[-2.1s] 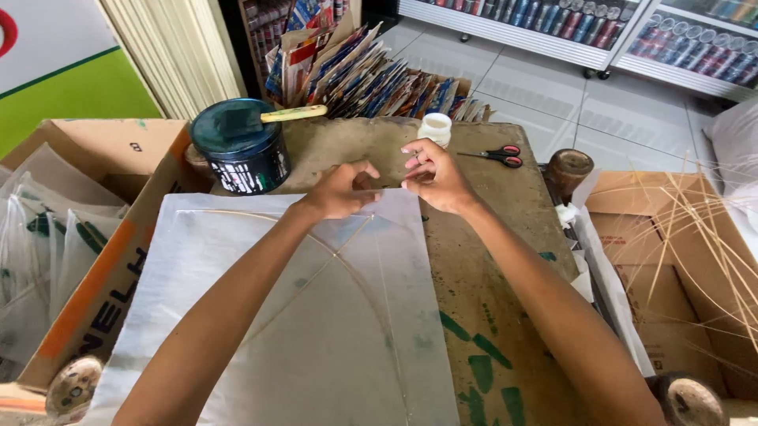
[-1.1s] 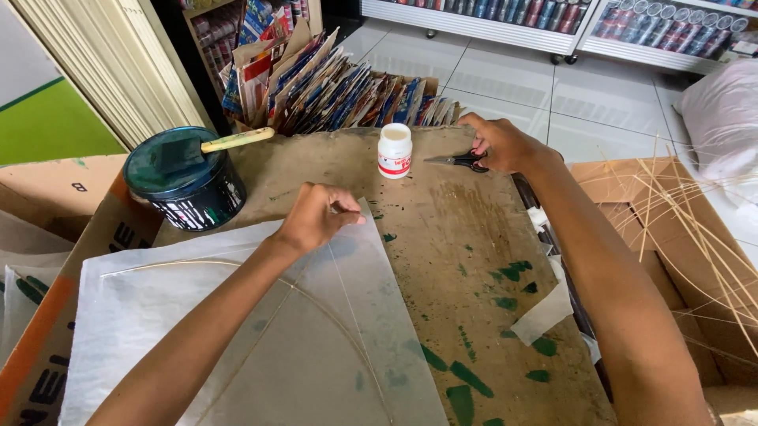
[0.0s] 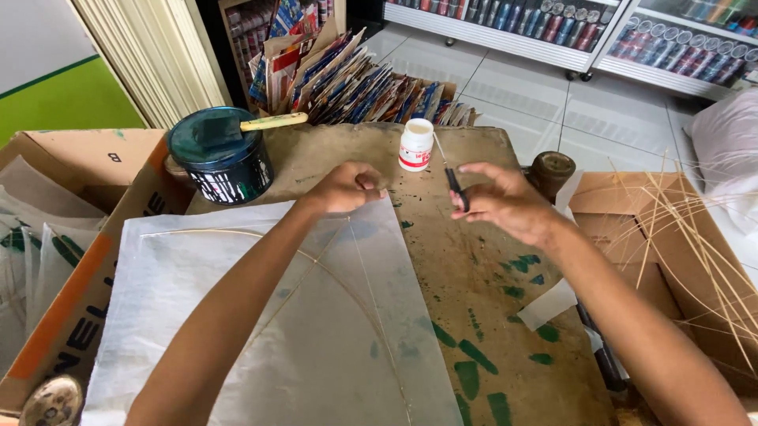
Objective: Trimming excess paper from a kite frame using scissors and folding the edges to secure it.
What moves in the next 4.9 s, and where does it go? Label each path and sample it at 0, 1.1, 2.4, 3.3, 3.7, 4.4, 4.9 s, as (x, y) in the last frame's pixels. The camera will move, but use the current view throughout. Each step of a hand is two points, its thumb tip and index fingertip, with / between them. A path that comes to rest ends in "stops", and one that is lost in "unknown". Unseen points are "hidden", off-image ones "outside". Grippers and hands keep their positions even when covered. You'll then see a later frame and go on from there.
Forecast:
black and pink scissors: (451, 178) (439, 206) (449, 202) (467, 180) (447, 193) (467, 183) (459, 198)
white paper kite with bamboo frame: (272, 319) (288, 313) (287, 309) (287, 306) stops
left hand: (385, 198)/(379, 182) (334, 166)/(329, 163) (368, 205)/(367, 204) (404, 243)/(411, 230) (414, 236)/(416, 227) (425, 248)/(430, 244) (422, 251)/(431, 246)
right hand: (461, 210)/(454, 170) (437, 235)/(434, 199) (435, 232)/(437, 192) (458, 197)/(466, 170) (438, 218)/(454, 185) (454, 199)/(481, 174) (448, 211)/(465, 195)

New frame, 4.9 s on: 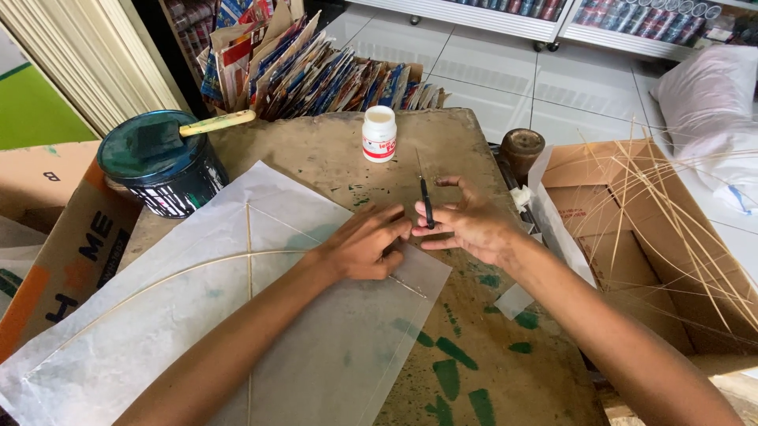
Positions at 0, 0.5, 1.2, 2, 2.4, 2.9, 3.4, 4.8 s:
black and pink scissors: (424, 191) (431, 194) (462, 223) (462, 238) (461, 237) (465, 230) (506, 323) (474, 310)
white paper kite with bamboo frame: (250, 319) (250, 318) (250, 318) (254, 337) (256, 346) (254, 331) (254, 327) (255, 319)
left hand: (392, 249)/(401, 243) (393, 254)/(400, 242) (394, 249)/(403, 244) (415, 285)/(422, 282) (410, 286)/(421, 283) (422, 251)/(428, 254) (441, 267)/(433, 272) (444, 264)/(445, 264)
right hand: (413, 206)/(431, 185) (422, 210)/(439, 186) (474, 253)/(461, 203) (461, 241)/(464, 230) (462, 239)/(462, 224) (469, 246)/(464, 214) (518, 343)/(507, 301) (485, 331)/(478, 287)

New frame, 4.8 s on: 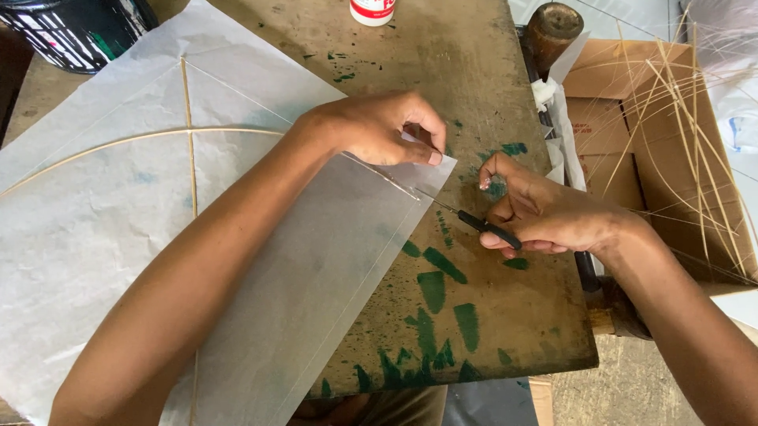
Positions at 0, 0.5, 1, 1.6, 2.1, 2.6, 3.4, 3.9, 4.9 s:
black and pink scissors: (469, 219) (468, 219) (467, 221) (465, 219) (461, 218) (459, 217) (454, 210) (443, 204) (437, 200)
right hand: (480, 243)/(477, 194) (481, 247)/(472, 196) (479, 251)/(473, 199) (473, 250)/(474, 198) (472, 251)/(470, 198) (471, 247)/(466, 196) (459, 239)/(465, 191) (451, 234)/(459, 182) (446, 233)/(453, 176)

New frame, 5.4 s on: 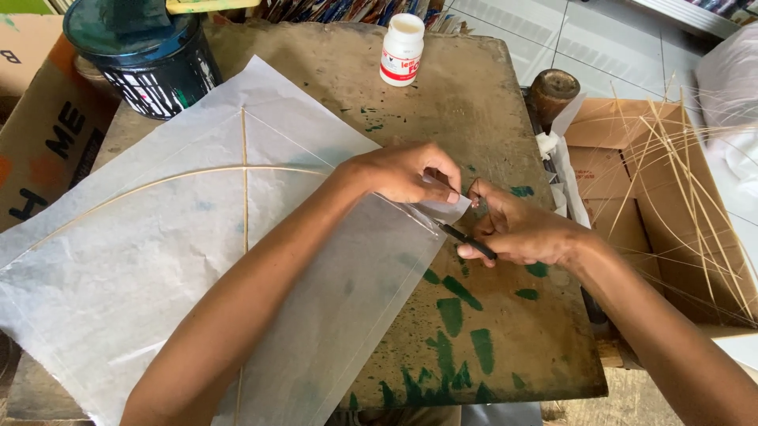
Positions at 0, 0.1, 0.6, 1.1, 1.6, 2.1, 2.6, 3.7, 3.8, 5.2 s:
black and pink scissors: (450, 231) (449, 230) (444, 226) (441, 225) (437, 221) (432, 218) stops
left hand: (462, 201)/(462, 198) (464, 200)/(463, 199) (461, 202)/(462, 197) (462, 200)/(463, 198) (460, 201)/(462, 198) (460, 201)/(462, 198) (457, 193)/(459, 186) (437, 147)/(439, 157) (410, 156)/(421, 153) (395, 157)/(397, 157)
right hand: (459, 256)/(465, 210) (456, 254)/(460, 208) (450, 251)/(447, 204) (443, 252)/(447, 204) (440, 246)/(447, 193) (440, 243)/(448, 192) (434, 243)/(441, 185) (433, 244)/(437, 186) (433, 242)/(439, 185) (436, 241)/(435, 177)

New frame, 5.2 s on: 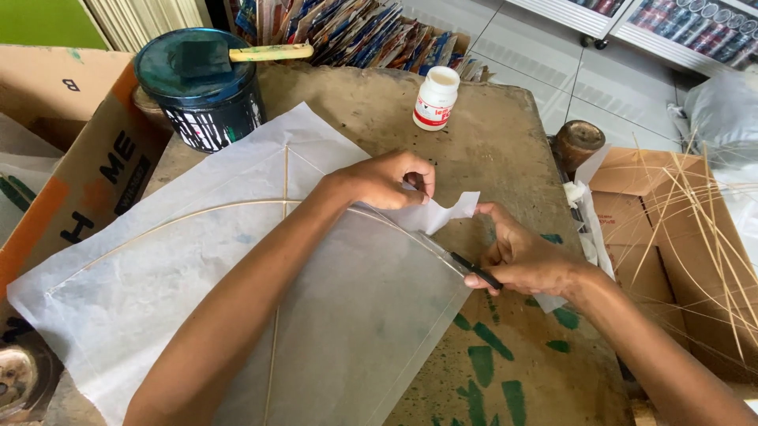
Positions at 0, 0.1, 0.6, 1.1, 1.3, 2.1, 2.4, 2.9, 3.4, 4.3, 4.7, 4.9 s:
black and pink scissors: (459, 260) (460, 261) (470, 261) (508, 264) (486, 296) (473, 276) (468, 250) (467, 249) (453, 243) stops
white paper kite with bamboo frame: (281, 272) (281, 273) (281, 274) (271, 285) (272, 283) (276, 285) (281, 275) stops
left hand: (430, 201)/(431, 201) (428, 200)/(431, 200) (425, 200)/(431, 200) (414, 199)/(413, 203) (414, 206)/(415, 209) (416, 208)/(423, 211) (410, 187)/(416, 181) (417, 191)/(421, 195) (419, 192)/(420, 193) (417, 191)/(421, 193) (413, 191)/(417, 192) (410, 189)/(417, 192)
right hand: (466, 285)/(465, 221) (467, 287)/(463, 221) (478, 290)/(485, 201) (519, 292)/(511, 182) (487, 326)/(480, 211) (479, 310)/(478, 212) (478, 279)/(469, 187) (478, 275)/(465, 202) (462, 265)/(450, 198) (457, 263)/(445, 194) stops

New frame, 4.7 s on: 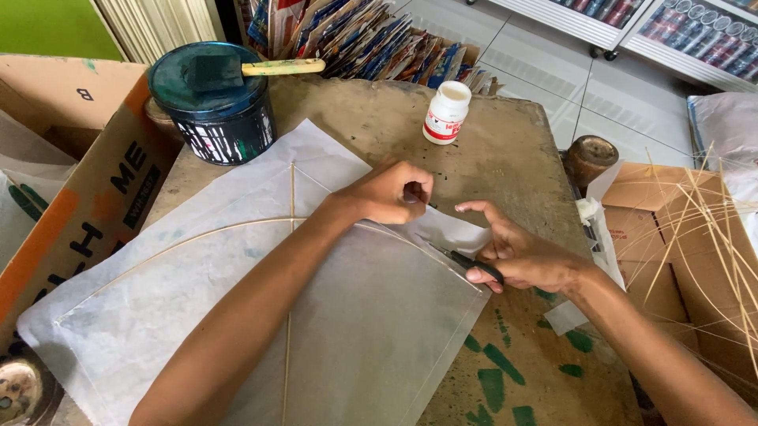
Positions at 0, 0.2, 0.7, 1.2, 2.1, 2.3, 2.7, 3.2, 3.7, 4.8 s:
black and pink scissors: (459, 259) (459, 259) (456, 259) (454, 258) (448, 255) (448, 253) (444, 250) (439, 249) (436, 245) (424, 238)
right hand: (467, 277)/(455, 211) (465, 278)/(452, 211) (467, 283)/(454, 214) (462, 281)/(451, 217) (455, 281)/(446, 214) (462, 277)/(447, 224) (454, 273)/(443, 224) (445, 278)/(439, 215) (442, 274)/(437, 212) (428, 266)/(428, 202)

